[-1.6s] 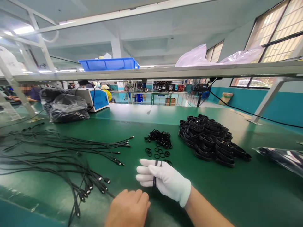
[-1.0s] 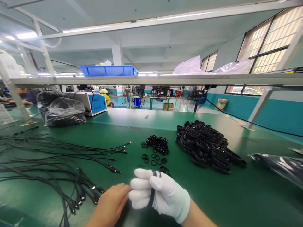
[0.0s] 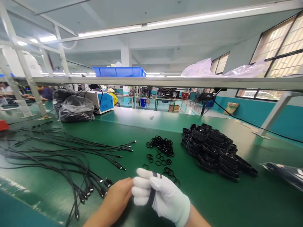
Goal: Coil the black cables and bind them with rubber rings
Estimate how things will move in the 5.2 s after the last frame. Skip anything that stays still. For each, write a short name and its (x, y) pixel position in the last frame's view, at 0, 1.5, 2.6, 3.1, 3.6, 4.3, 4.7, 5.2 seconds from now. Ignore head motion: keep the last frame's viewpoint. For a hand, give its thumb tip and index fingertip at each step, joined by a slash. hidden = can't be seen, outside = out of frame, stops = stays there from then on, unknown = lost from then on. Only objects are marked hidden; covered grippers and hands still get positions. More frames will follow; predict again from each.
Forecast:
black cable: (152, 191) (149, 207) (156, 211) (160, 218) (143, 213) (146, 194) (146, 200) (142, 200)
right hand: (157, 182)/(151, 181) (145, 200)/(132, 212) unknown

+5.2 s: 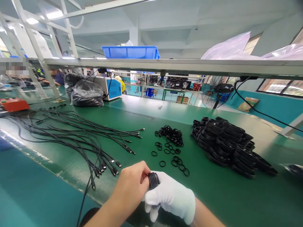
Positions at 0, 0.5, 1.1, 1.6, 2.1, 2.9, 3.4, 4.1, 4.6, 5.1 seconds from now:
black cable: (153, 182) (172, 163) (169, 158) (157, 170) (158, 176) (159, 169) (169, 169) (164, 175) (153, 172) (154, 169)
black rubber ring: (162, 164) hidden hidden (150, 175) (152, 172) (151, 170) (159, 180) (163, 174) hidden hidden
left hand: (145, 176)/(149, 179) (149, 165)/(152, 163) (158, 161)/(154, 166) (148, 176)/(146, 180) (145, 180)/(154, 165) (149, 163)/(149, 172) (150, 177)/(153, 185) (153, 165)/(159, 155) (157, 158)/(156, 157) (157, 156)/(154, 158)
right hand: (146, 203)/(143, 194) (165, 168)/(160, 163) (162, 162)/(163, 155) (156, 175)/(155, 169) (151, 191)/(141, 166) (154, 184)/(150, 169) (168, 193)/(160, 167) (168, 185)/(145, 165) (158, 157)/(145, 165) (149, 177)/(146, 162)

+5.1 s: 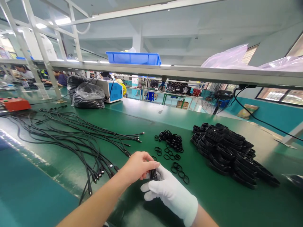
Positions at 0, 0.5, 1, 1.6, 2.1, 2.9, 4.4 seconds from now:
black rubber ring: hidden hidden (152, 182) hidden hidden hidden (155, 173)
left hand: (157, 162)/(154, 164) (146, 178)/(149, 186) (149, 185)/(147, 184) (144, 164)/(146, 167) (149, 175)/(148, 182) (142, 174)/(153, 167) (145, 165)/(150, 163)
right hand: (149, 185)/(146, 168) (148, 188)/(153, 170) (152, 188)/(152, 165) (157, 184)/(149, 165) (151, 189)/(145, 174) (146, 202)/(142, 174) (161, 179)/(145, 173)

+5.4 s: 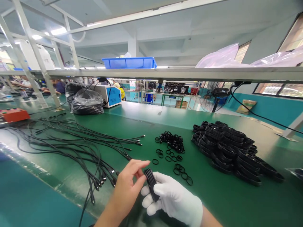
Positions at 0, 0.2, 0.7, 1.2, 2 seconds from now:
black cable: (151, 184) (153, 189) (154, 185) (152, 184) (149, 197)
left hand: (143, 174)/(150, 165) (143, 175)/(155, 172) (149, 186)/(151, 189) (150, 187)/(147, 194) (134, 171)/(136, 171)
right hand: (155, 189)/(146, 181) (154, 192)/(145, 184) (153, 194)/(145, 182) (149, 203)/(146, 183) (163, 170)/(158, 164)

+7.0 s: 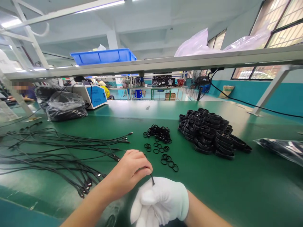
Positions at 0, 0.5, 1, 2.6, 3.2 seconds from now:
black cable: (153, 180) (168, 168) (151, 178) (160, 171) (156, 190)
right hand: (147, 196)/(136, 214) (177, 134)/(168, 133) (153, 189)/(134, 192) (165, 159)/(158, 159) (156, 196)/(138, 193)

